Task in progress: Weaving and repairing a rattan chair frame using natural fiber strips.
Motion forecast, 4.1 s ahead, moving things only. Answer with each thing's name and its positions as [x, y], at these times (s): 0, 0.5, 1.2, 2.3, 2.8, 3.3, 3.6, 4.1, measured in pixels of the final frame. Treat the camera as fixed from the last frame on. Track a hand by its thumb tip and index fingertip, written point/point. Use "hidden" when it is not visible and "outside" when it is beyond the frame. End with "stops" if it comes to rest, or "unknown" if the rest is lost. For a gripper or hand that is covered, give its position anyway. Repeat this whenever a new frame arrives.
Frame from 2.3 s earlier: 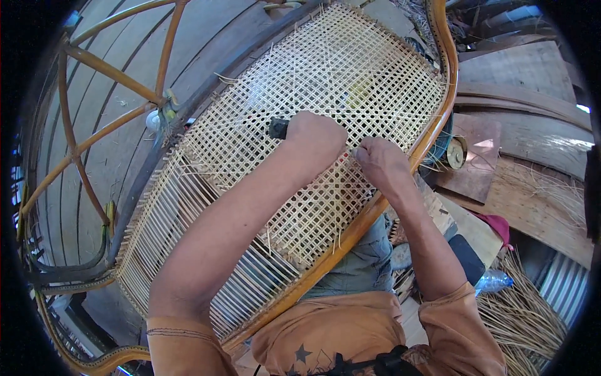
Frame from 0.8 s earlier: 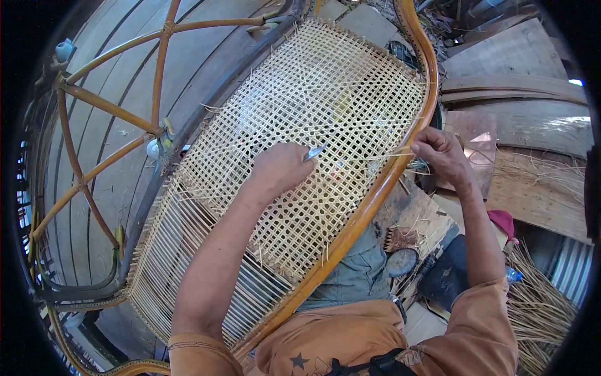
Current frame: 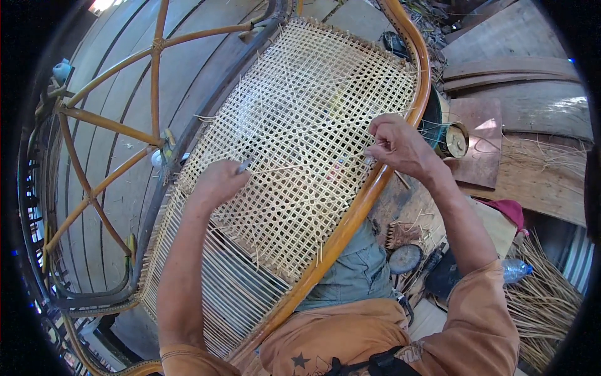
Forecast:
black-handled knife: [239, 170] [189, 186] [208, 145] [254, 164] [370, 191] [360, 186] [362, 189] [364, 178]
thin rattan strip: [296, 166] [272, 173] [277, 168] [283, 171] [277, 168] stops
left hand: [244, 175]/[231, 183] [197, 191]/[189, 196] [220, 152]/[214, 146] [263, 161]/[261, 169] [342, 197]/[342, 185] [352, 202]/[345, 181] [352, 202]/[347, 183] [326, 182]/[325, 168]
right hand: [370, 152]/[387, 146] [354, 159]/[360, 153] [399, 146]/[407, 140] [387, 148]/[401, 130] [368, 213]/[370, 192] [364, 200]/[376, 192] [365, 202]/[376, 197] [377, 189]/[380, 178]

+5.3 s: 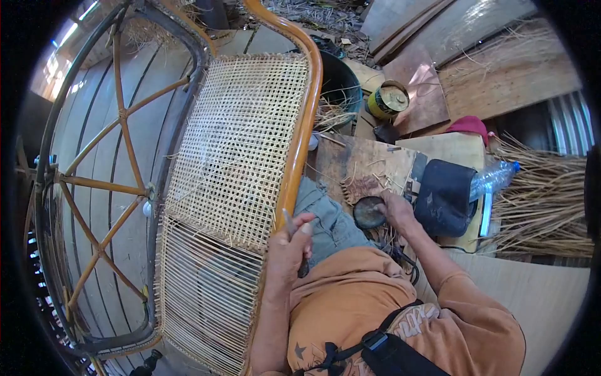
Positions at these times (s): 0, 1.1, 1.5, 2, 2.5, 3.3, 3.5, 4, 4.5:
black-handled knife: [296, 243] [282, 283] [286, 282] [278, 291] [285, 287] [253, 253] [251, 228] [252, 206] [245, 210]
round shallow tin: [370, 212] [286, 244] [290, 241] [278, 253] [280, 249] [227, 216] [223, 185] [225, 166] [210, 175]
small dark pad: hidden hidden hidden [386, 203] [335, 195] [234, 179] [225, 151] [252, 157] [246, 143]
left hand: [307, 226]/[314, 221] [272, 242]/[274, 245] [277, 242]/[279, 245] [262, 254]/[266, 253] [270, 252]/[275, 252] [234, 220]/[240, 218] [233, 194]/[235, 191] [240, 177]/[235, 172] [230, 181]/[227, 173]
right hand: [380, 207]/[385, 200] [408, 166]/[406, 159] [366, 200]/[370, 187] [393, 205]/[392, 203] [356, 226]/[354, 223] [233, 174]/[231, 172] [227, 152]/[225, 153] [255, 157]/[252, 152] [250, 142]/[244, 133]

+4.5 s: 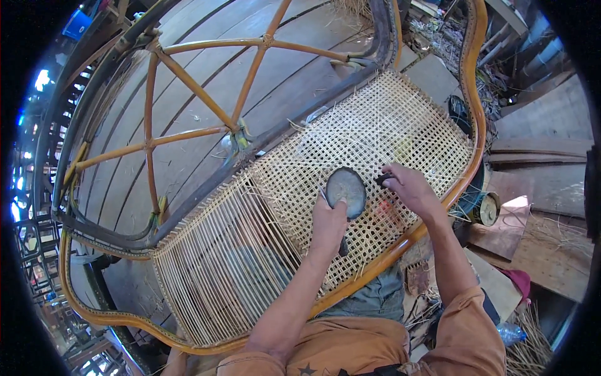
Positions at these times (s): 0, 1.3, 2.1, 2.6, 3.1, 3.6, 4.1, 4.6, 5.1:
black-handled knife: [338, 235] [392, 211] [343, 209] [341, 206] [389, 199] [353, 196] [342, 180] [326, 176] [283, 163]
thin rattan strip: hidden hidden hidden [355, 194] [423, 186] [376, 199] [387, 204] [377, 197] [357, 169]
round shallow tin: [346, 194] [386, 171] [415, 320] stops
left hand: [346, 201]/[344, 188] [387, 178]/[394, 183] [338, 184]/[346, 186] [356, 206]/[352, 202] [400, 193]/[392, 201] [355, 196]/[345, 199] [365, 192]/[361, 194] [360, 193]/[357, 193] [343, 187]/[322, 179]
right hand: [388, 182]/[386, 168] [399, 156]/[400, 147] [423, 274]/[427, 264] [381, 205]/[374, 193] [467, 157]/[458, 151] [387, 199]/[392, 204] [390, 206]/[395, 213] [384, 205]/[390, 210] [380, 181]/[383, 175]

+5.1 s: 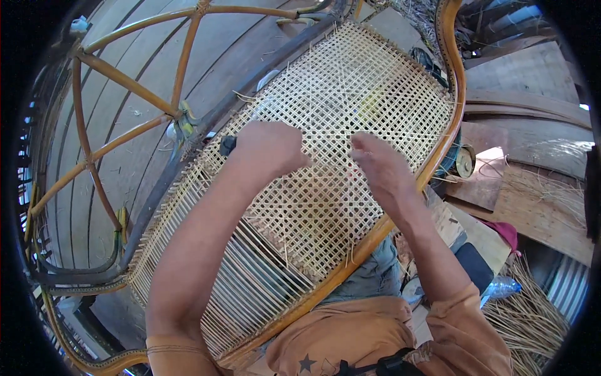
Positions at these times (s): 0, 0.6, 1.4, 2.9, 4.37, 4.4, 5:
black-handled knife: [235, 147] [302, 145] [241, 156] [270, 143] [201, 172] [197, 172] [349, 159]
thin rattan strip: [328, 139] [358, 174] [322, 164] [337, 168] [280, 172] [280, 172] [357, 152]
left hand: [313, 162]/[285, 156] [333, 162]/[329, 162] [302, 159]/[281, 160] [316, 161]/[305, 156] [204, 178]/[195, 178] [201, 178]/[191, 179] [348, 166]/[344, 170]
right hand: [358, 151]/[360, 142] [362, 178]/[366, 181] [357, 166]/[357, 162] [343, 167]/[347, 164] [353, 162]/[356, 157] [348, 158]/[350, 153] [366, 148]/[359, 147]

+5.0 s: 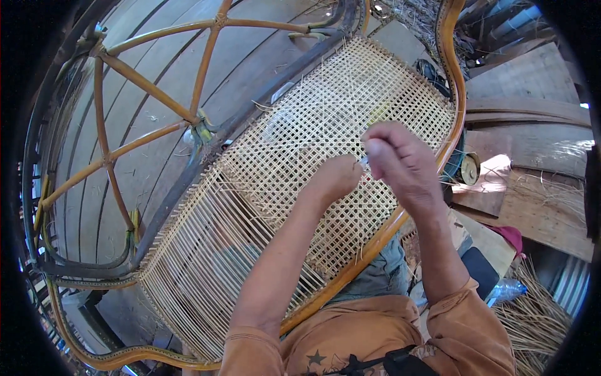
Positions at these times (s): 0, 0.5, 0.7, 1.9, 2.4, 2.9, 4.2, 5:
black-handled knife: [359, 164] [278, 165] [297, 158] [281, 150] [277, 152] [253, 155] [281, 146] [265, 158]
thin rattan strip: [366, 156] [344, 174] [349, 180] [340, 170] [332, 172] [320, 172] [335, 174] [333, 171]
left hand: [358, 171]/[354, 175] [318, 167]/[313, 168] [326, 167]/[323, 170] [314, 164]/[312, 164] [318, 170]/[310, 166] [296, 165]/[288, 161] [309, 166]/[310, 166] [319, 179]/[301, 169]
right hand: [374, 150]/[368, 150] [353, 179]/[361, 186] [355, 181]/[362, 189] [343, 174]/[349, 180] [345, 184]/[349, 180] [326, 171]/[336, 178] [329, 176]/[338, 176] [334, 168]/[335, 163]

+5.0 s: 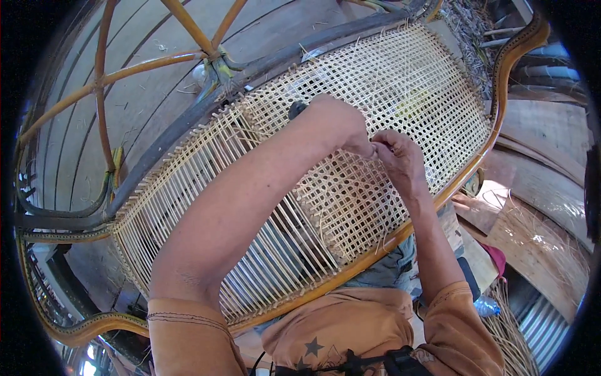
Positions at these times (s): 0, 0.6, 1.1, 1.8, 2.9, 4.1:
black-handled knife: [300, 112] [340, 132] [258, 125] [330, 135] [298, 109] [295, 101]
thin rattan strip: [374, 148] [369, 158] [324, 139] [354, 154] [360, 149] [352, 143]
left hand: [360, 153]/[337, 136] [340, 144]/[322, 141] [255, 130]/[247, 129] [324, 143]/[309, 139] [348, 138]/[337, 132] [338, 136]/[329, 128]
right hand: [375, 145]/[376, 140] [392, 172]/[399, 165] [383, 151]/[390, 148] [366, 163]/[369, 164] [369, 156]/[371, 163] [357, 153]/[363, 154]

